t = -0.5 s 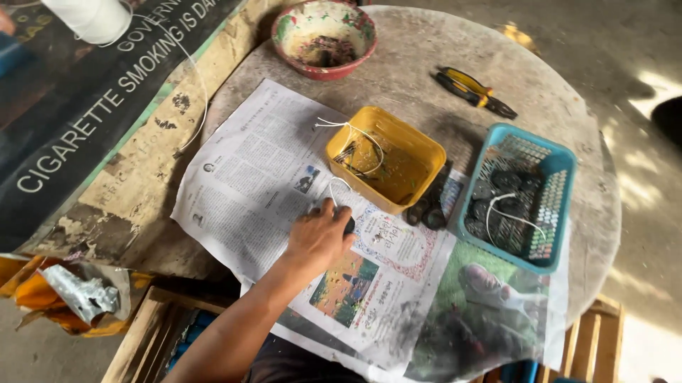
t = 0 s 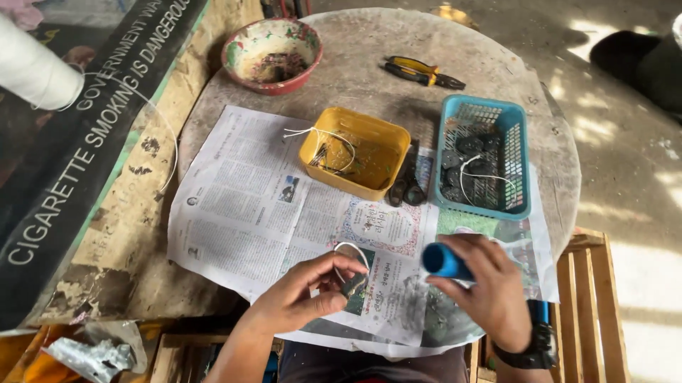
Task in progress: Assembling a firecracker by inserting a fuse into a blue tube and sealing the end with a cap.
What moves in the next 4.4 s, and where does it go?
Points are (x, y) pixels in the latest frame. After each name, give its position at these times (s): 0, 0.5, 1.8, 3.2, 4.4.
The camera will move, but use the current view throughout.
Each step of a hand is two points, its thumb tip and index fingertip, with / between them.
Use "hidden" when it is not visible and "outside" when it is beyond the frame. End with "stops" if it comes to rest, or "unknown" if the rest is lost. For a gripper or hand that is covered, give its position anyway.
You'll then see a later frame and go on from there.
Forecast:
open blue plastic tube: (452, 263) (456, 291) (417, 281) (431, 282) (480, 258)
black round cap with white string: (355, 284) (382, 284) (389, 301) (426, 267) (519, 229)
left hand: (345, 298)/(363, 272) (379, 306)/(391, 267) (392, 294)/(406, 283) (430, 291)/(438, 249) (432, 294)/(434, 281)
right hand: (430, 283)/(446, 240) (400, 288)/(417, 253) (403, 300)/(410, 259) (419, 289)/(426, 250) (530, 248)/(509, 225)

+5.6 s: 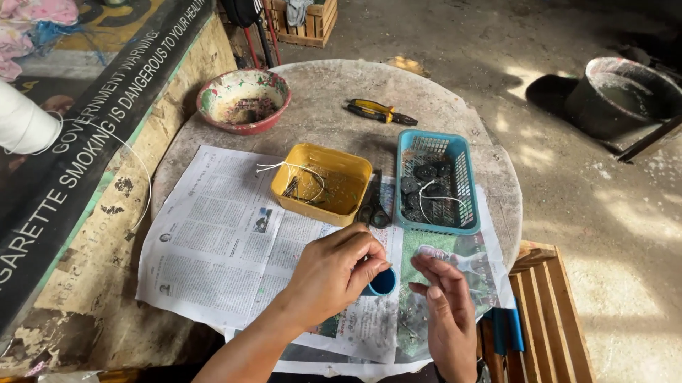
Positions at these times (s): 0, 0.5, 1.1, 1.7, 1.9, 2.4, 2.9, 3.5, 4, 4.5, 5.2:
open blue plastic tube: (380, 282) (394, 316) (405, 310) (411, 318) (412, 316) (421, 297) (413, 292) (413, 284) stops
thin metal pin: hidden hidden hidden hidden (324, 168) (351, 189) (419, 278) (409, 279) stops
left hand: (387, 259)/(377, 261) (414, 297)/(400, 294) (307, 174)/(300, 177) (331, 165)/(324, 172) (327, 161)/(321, 168) (351, 189)/(350, 192) (409, 285)/(410, 281) (405, 285)/(394, 283) stops
right hand: (433, 286)/(428, 262) (401, 309)/(400, 295) (420, 305)/(417, 309) (418, 307)/(415, 313) (422, 302)/(420, 309) (439, 276)/(436, 285) (433, 268)/(426, 273) stops

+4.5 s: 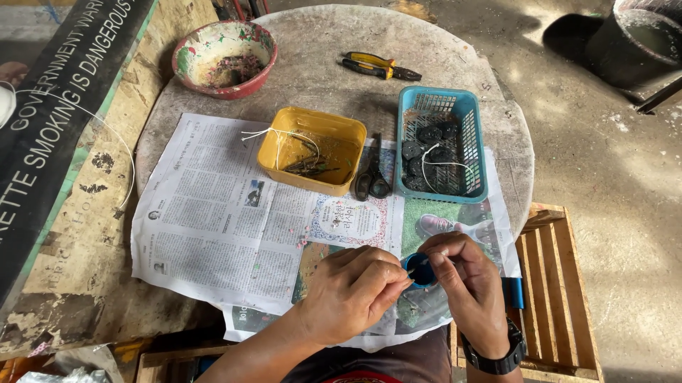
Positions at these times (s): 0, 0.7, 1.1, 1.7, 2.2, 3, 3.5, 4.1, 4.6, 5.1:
open blue plastic tube: (420, 271) (418, 273) (418, 272) (418, 272) (419, 272) (409, 270) (417, 265) (420, 271) (435, 270) (444, 274)
thin metal pin: (412, 272) (410, 274) (408, 275) (408, 274) (408, 272) (400, 264) hidden hidden hidden hidden
left hand: (408, 277)/(395, 279) (407, 279)/(393, 280) (406, 282)/(390, 284) (406, 281)/(391, 283) (404, 277)/(391, 275) (396, 268)/(384, 269) (395, 261)/(387, 265) (389, 265)/(384, 268) (409, 272)/(406, 274) (428, 285)/(413, 282)
right hand: (437, 254)/(430, 260) (436, 256)/(429, 261) (437, 256)/(429, 260) (435, 256)/(428, 259) (434, 256)/(428, 259) (416, 265)/(411, 259) (427, 260)/(425, 256) (435, 266)/(430, 262) (452, 269)/(447, 267) (462, 279)/(465, 273)

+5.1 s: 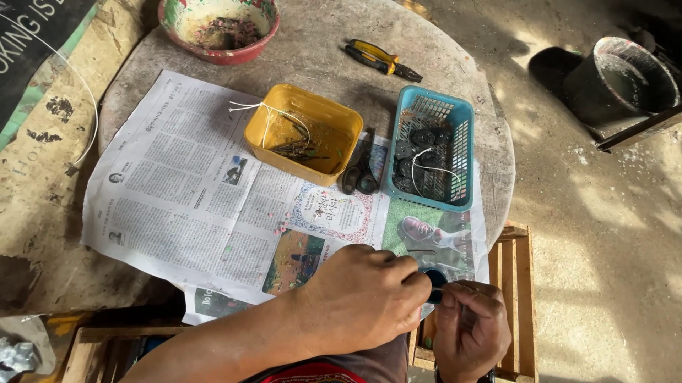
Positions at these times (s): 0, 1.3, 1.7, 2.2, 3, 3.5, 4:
left hand: (420, 297)/(405, 293) (420, 298)/(405, 296) (420, 297)/(405, 296) (418, 305)/(398, 303) (428, 323)/(412, 308) (428, 317)/(412, 311) (432, 324)/(413, 316)

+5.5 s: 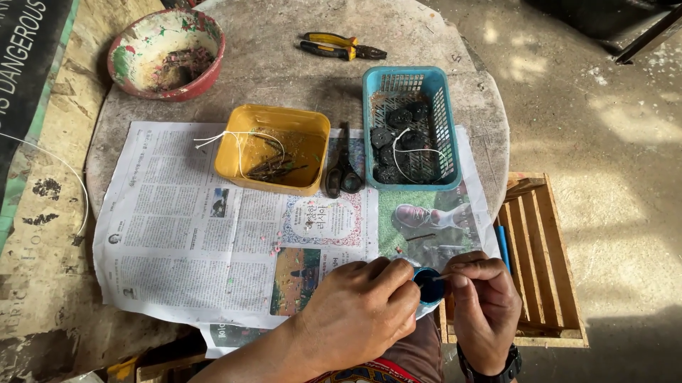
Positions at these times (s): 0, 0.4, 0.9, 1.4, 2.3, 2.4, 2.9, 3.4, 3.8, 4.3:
open blue plastic tube: (427, 287) (429, 284) (425, 281) (418, 283) (401, 277) (401, 277) (393, 293) (394, 308) (402, 295) (408, 302)
left hand: (409, 304)/(401, 299) (414, 300)/(401, 296) (414, 288)/(406, 280) (396, 269)/(390, 275) (382, 254)/(383, 262) (385, 255)/(381, 262) (387, 255)/(380, 262) (388, 268)/(381, 273) (389, 263)/(379, 272) (395, 264)/(389, 274)
right hand: (460, 275)/(454, 274) (460, 273)/(455, 272) (441, 279)/(441, 280) (436, 276)/(432, 274) (425, 282)/(410, 280) (422, 278)/(407, 278) (412, 289)/(396, 281) (409, 297)/(397, 288) (414, 280)/(412, 278) (416, 295)/(412, 288)

